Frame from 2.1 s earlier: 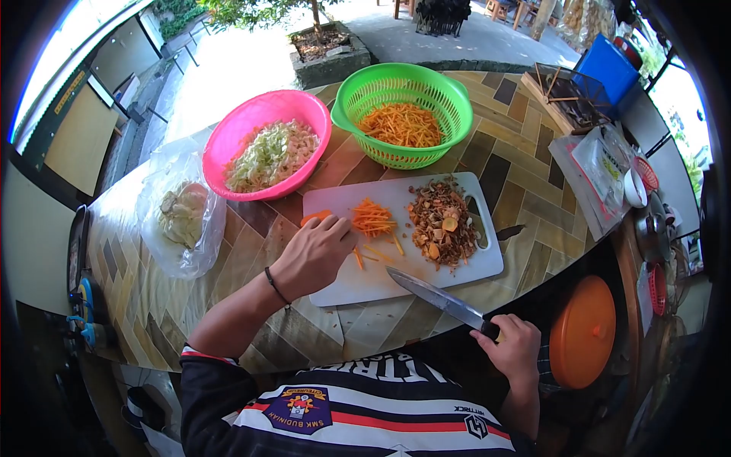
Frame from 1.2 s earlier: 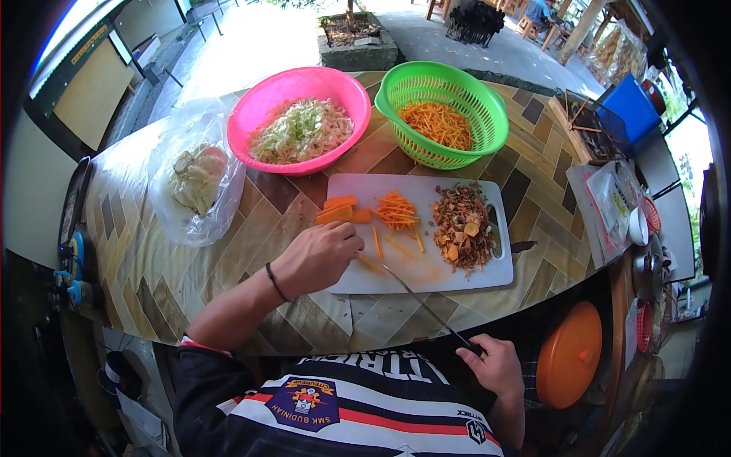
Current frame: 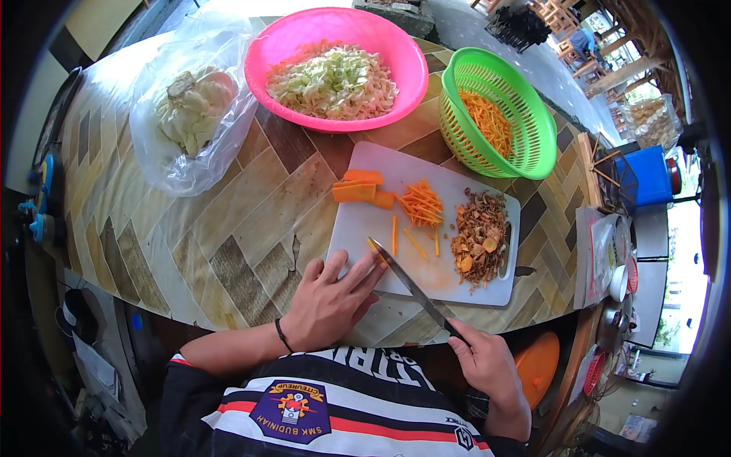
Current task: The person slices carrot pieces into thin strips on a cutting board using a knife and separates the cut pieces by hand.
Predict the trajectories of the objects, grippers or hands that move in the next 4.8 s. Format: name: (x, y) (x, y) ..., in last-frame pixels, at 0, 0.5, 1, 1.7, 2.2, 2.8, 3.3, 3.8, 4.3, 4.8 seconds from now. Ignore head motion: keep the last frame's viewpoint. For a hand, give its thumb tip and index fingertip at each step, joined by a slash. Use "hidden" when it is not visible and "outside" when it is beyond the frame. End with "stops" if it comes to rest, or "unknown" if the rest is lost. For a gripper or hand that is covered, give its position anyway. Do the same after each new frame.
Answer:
thin carrot slice: (376, 252) (378, 254) (379, 256) (380, 256) (380, 257) (382, 258) (392, 259) (390, 254) stops
left hand: (368, 301)/(381, 266) (369, 300)/(381, 265) (371, 299)/(379, 265) (368, 299)/(380, 267) (368, 299)/(381, 268) (342, 245)/(364, 227) (369, 251)/(381, 248) (361, 255)/(376, 245) stops
right hand: (450, 341)/(450, 321) (448, 340)/(451, 323) (450, 340)/(453, 323) (450, 337)/(453, 321) (446, 335)/(451, 322) (443, 338)/(457, 336) (444, 339)/(459, 335) (451, 339)/(461, 337) (450, 342)/(461, 341) (458, 340)/(469, 337)

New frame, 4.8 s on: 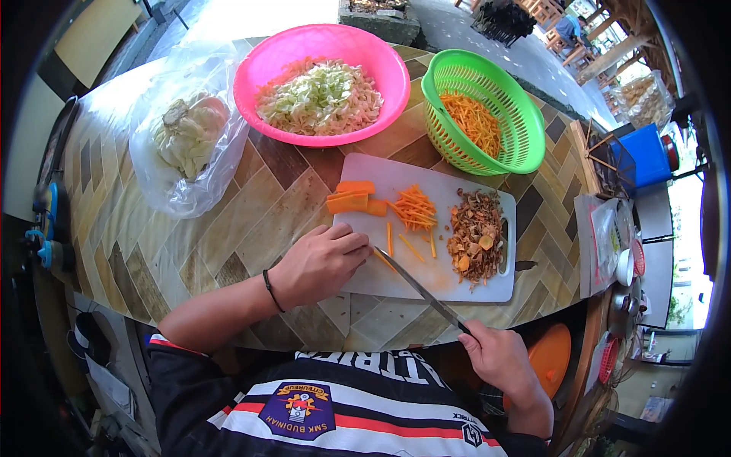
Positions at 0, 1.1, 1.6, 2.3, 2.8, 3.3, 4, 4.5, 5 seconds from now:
left hand: (354, 267)/(367, 253) (364, 249)/(368, 245) (363, 248)/(367, 244) (369, 257)/(375, 253) (376, 266)/(383, 263) stops

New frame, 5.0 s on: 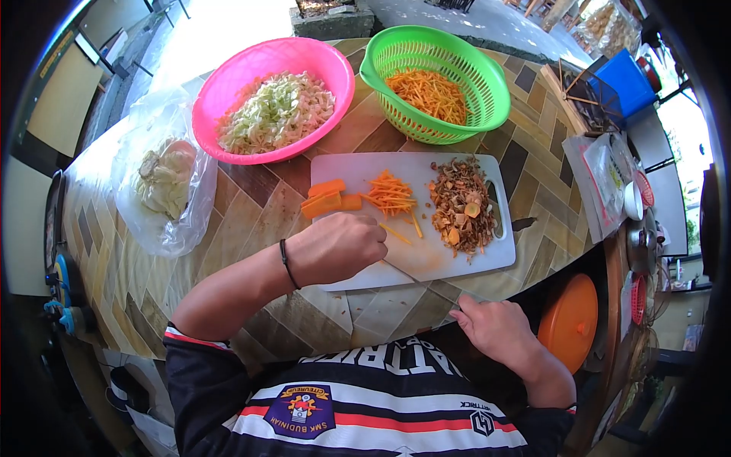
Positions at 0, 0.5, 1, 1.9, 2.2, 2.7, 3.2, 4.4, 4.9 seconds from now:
kitchen knife: (428, 289) (428, 288) (427, 283) (421, 280) (423, 279) (423, 280) (416, 284) (434, 291) (449, 284)
thin carrot slice: hidden hidden (357, 248) hidden hidden hidden (363, 252) (385, 252) (385, 252)
left hand: (365, 258)/(364, 256) (363, 261)/(366, 259) (349, 254)/(364, 244) (346, 244)/(348, 240) (346, 244)/(348, 242) (346, 247)/(350, 248) (343, 242)/(354, 231) (342, 281)/(358, 252) (360, 265)/(369, 251)
right hand: (453, 315)/(469, 312) (452, 315)/(468, 310) (455, 312)/(471, 306) (452, 311)/(468, 305) (454, 311)/(470, 305) (455, 313)/(472, 306) (446, 316)/(462, 311) (460, 319)/(471, 317) (476, 314)/(485, 317)

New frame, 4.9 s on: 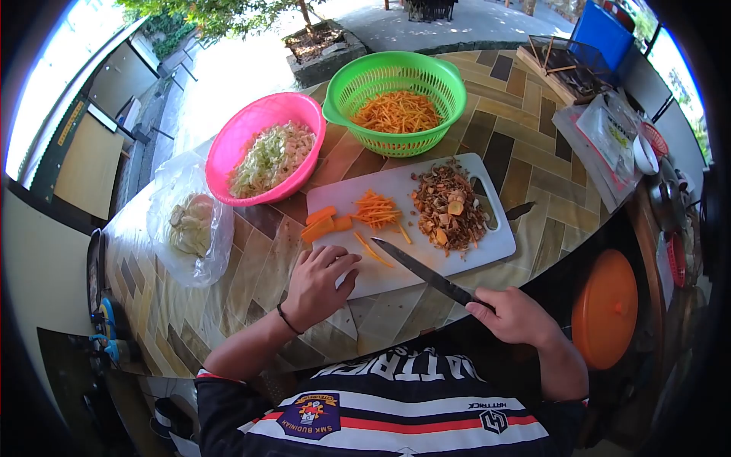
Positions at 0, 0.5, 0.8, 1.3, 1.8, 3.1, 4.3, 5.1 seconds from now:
kitchen knife: (439, 281) (442, 288) (444, 292) (439, 295) (428, 297) (417, 302) (439, 312) (459, 313)
thin carrot slice: (376, 257) (380, 262) (376, 269) (374, 271) (374, 272) (374, 273) (373, 271) (366, 271)
left hand: (353, 275)/(358, 261) (364, 261)/(367, 254) (362, 267)/(367, 260) (364, 266)/(368, 258) (361, 266)/(366, 261) (355, 267)/(357, 267) (366, 274)/(368, 270) (363, 272)/(365, 267)
right hand: (469, 307)/(484, 309) (474, 311)/(490, 312) (480, 316)/(497, 317) (477, 318)/(497, 316) (464, 323)/(487, 325) (451, 327)/(479, 335) (471, 337)/(493, 346) (499, 341)/(517, 349)

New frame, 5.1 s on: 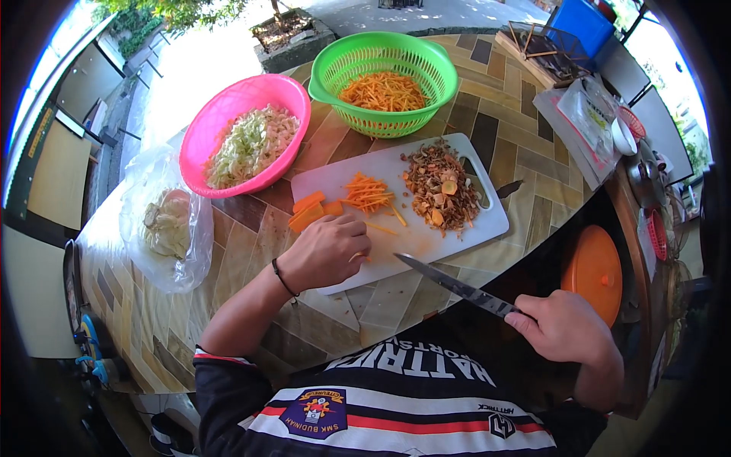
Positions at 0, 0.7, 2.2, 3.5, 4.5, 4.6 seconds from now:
kitchen knife: (468, 292) (457, 235) (463, 268) (474, 278) (472, 269) (473, 263)
thin carrot slice: (363, 258) hidden (404, 217) (414, 232) stops
left hand: (360, 260)/(362, 254) (346, 269)/(356, 254) (395, 224)/(396, 208) (409, 237)/(409, 227) (403, 251)/(397, 246) (405, 252)/(396, 250)
right hand: (512, 317)/(528, 323) (484, 268)/(477, 285) (495, 294)/(497, 304) (504, 299)/(506, 311) (501, 290)/(505, 306) (501, 287)/(503, 303)

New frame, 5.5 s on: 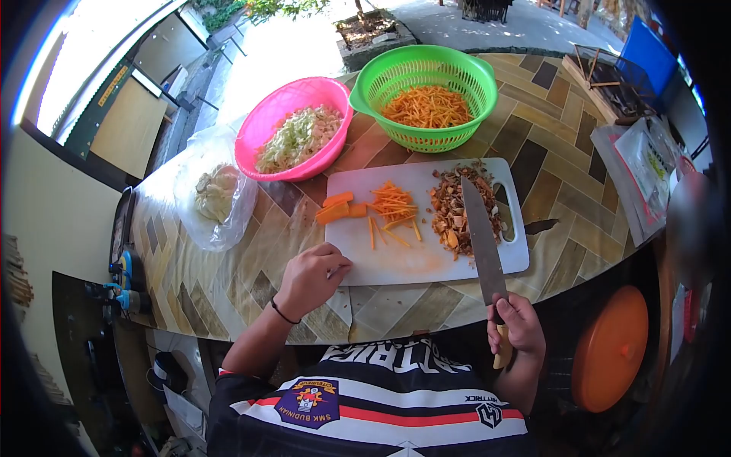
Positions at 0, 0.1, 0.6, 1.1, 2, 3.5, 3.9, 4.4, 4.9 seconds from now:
kitchen knife: (489, 263) (487, 263) (495, 264) (492, 265) (501, 274) (506, 270) (507, 267) (508, 274) (439, 314)
flat carrot slab: (332, 214) (332, 214) (332, 214) (332, 214) hidden (334, 215) (338, 233) (342, 239) (346, 243)
short carrot strip: (417, 231) (417, 231) (417, 231) (425, 243) hidden hidden hidden hidden hidden
left hand: (347, 272)/(346, 265) (348, 270)/(348, 265) (402, 227)/(410, 222) (416, 248)/(423, 241) (366, 237)/(373, 227) (325, 226)/(319, 215) (336, 247)/(332, 240) (339, 256)/(339, 236) (334, 255)/(341, 238)
right hand: (499, 299)/(491, 317) (499, 297)/(491, 315) (501, 299)/(491, 314) (500, 298)/(490, 313) (504, 304)/(492, 318) (509, 302)/(494, 314) (510, 300)/(494, 312) (505, 301)/(493, 307) (418, 359)/(426, 338)

